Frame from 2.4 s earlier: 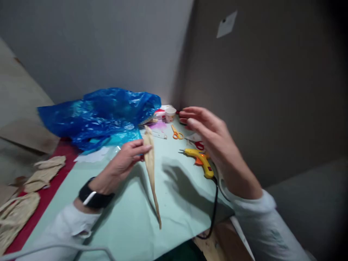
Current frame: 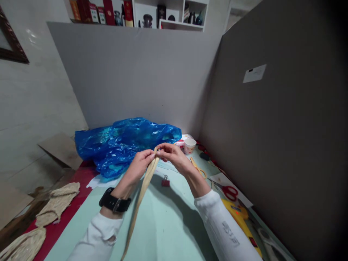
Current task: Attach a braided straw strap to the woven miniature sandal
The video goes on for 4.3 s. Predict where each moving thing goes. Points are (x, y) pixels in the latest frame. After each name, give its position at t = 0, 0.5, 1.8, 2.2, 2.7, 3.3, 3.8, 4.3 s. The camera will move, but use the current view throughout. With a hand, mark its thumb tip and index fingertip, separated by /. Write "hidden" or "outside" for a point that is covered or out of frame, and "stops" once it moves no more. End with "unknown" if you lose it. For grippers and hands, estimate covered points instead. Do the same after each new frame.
pale straw husk strip: (140, 199) (159, 160) (149, 153) (149, 146) (149, 145) (152, 151) (136, 174) (144, 186)
pink binder clip: (165, 183) (165, 183) (160, 147) (161, 140) (157, 144) (152, 146) (157, 144) (152, 141)
left hand: (159, 155)/(159, 159) (162, 163)/(162, 166) (155, 154)/(157, 156) (151, 149)/(154, 155) (150, 149)/(154, 151) (153, 153)/(158, 154) (157, 154)/(159, 159) (157, 153)/(156, 153)
right hand: (155, 153)/(156, 152) (157, 154)/(160, 157) (163, 147)/(163, 142) (168, 139)/(161, 138) (166, 140)/(161, 137) (162, 142)/(157, 139) (163, 138)/(160, 128) (147, 160)/(150, 155)

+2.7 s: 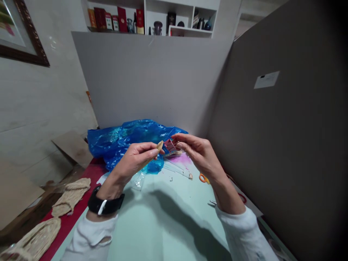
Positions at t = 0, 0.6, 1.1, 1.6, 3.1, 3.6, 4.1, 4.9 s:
pale straw husk strip: (159, 146) (162, 152) (147, 174) (152, 186) (163, 239) (165, 240) (170, 244) (168, 240)
pink binder clip: (170, 146) (166, 147) (170, 145) (163, 143) (157, 180) (156, 184) (163, 180) (165, 178)
left hand: (161, 150)/(165, 152) (163, 154)/(167, 155) (167, 156)/(169, 161) (166, 154)/(165, 155) (164, 192)/(166, 193) (166, 197)/(164, 201) (166, 203)/(167, 205) (167, 200)/(165, 207)
right hand: (177, 143)/(171, 139) (173, 144)/(168, 141) (174, 140)/(170, 131) (156, 161)/(158, 156) (159, 201)/(160, 196) (158, 207)/(163, 201) (163, 202)/(164, 197) (163, 201)/(166, 198)

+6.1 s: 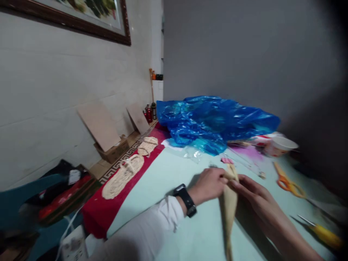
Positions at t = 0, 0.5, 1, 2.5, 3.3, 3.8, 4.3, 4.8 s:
pale straw husk strip: (229, 209) (235, 203) (239, 206) (268, 229) (237, 222) (233, 223) (230, 225) (224, 220)
pink binder clip: (226, 160) (236, 154) (239, 160) (231, 155) (226, 157) (224, 159) (223, 162) (221, 162)
left hand: (228, 179)/(226, 182) (235, 171)/(231, 174) (234, 174)/(228, 176) (238, 172)/(235, 173) (239, 176)/(230, 173) (238, 179)/(229, 176) (233, 181)/(230, 179) (229, 180)/(229, 176)
right hand: (226, 181)/(226, 177) (249, 175)/(241, 174) (254, 174)/(253, 179) (243, 174)/(244, 186) (234, 177)/(232, 183) (230, 176)/(228, 183) (228, 182)/(226, 186) (227, 181)/(226, 184)

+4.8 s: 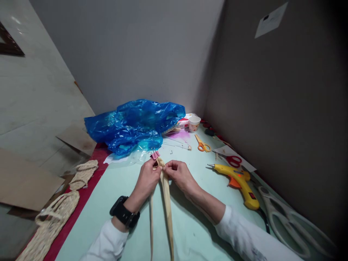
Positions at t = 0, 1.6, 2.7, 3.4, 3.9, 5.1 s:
pale straw husk strip: (167, 203) (167, 196) (154, 179) (161, 185) (161, 194) (170, 191)
pink binder clip: (155, 155) (147, 157) (133, 152) (152, 152) (159, 159) (164, 153)
left hand: (164, 167)/(164, 163) (159, 157)/(156, 163) (138, 150)/(141, 149) (157, 160)/(161, 156) (165, 163)/(163, 163) (166, 162)/(167, 156)
right hand: (163, 169)/(164, 171) (154, 169)/(159, 174) (157, 213)/(168, 227) (162, 157)/(162, 160) (162, 161)/(164, 165) (165, 165)/(162, 161)

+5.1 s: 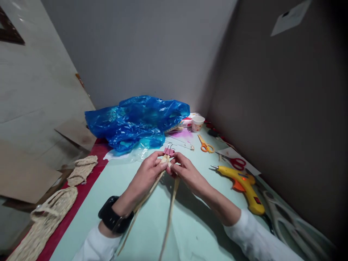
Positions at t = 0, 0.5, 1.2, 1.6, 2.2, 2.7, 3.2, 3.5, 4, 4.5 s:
pale straw husk strip: (174, 192) (195, 198) (192, 200) (188, 198) (173, 196) (177, 200) (182, 202) (192, 201) (178, 208) (176, 199)
pink binder clip: (169, 152) (170, 153) (175, 150) (177, 150) (171, 153) (170, 154) (169, 157) (164, 154) (164, 153) (160, 153)
left hand: (171, 162)/(172, 155) (168, 162)/(169, 153) (171, 166)/(177, 165) (174, 175)/(179, 166) (173, 158)/(174, 160) (175, 161)/(173, 165) (173, 160)/(170, 171) (167, 157)/(167, 164) (170, 157)/(167, 167) (168, 160)/(167, 163)
right hand: (170, 165)/(166, 161) (170, 158)/(167, 169) (174, 154)/(174, 166) (176, 153)/(173, 161) (170, 158)/(172, 168) (170, 162)/(175, 169) (169, 162)/(172, 159) (168, 162)/(171, 161) (169, 165)/(166, 167) (167, 167)/(164, 165)

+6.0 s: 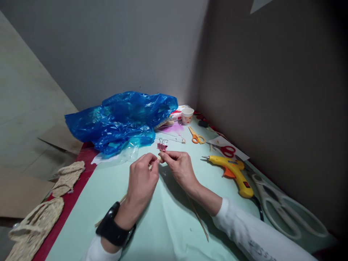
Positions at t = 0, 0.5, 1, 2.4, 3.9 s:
pale straw husk strip: (162, 159) (180, 190) (177, 183) (169, 193) (151, 197)
pink binder clip: (162, 146) (166, 143) (161, 147) (155, 153) (164, 162)
left hand: (158, 160)/(160, 163) (164, 174)/(169, 161) (148, 149)/(147, 144) (162, 160)/(163, 159) (165, 167)/(166, 171)
right hand: (161, 152)/(162, 163) (166, 147)/(162, 155) (163, 151)/(162, 161) (157, 162)/(158, 162) (161, 153)/(162, 152)

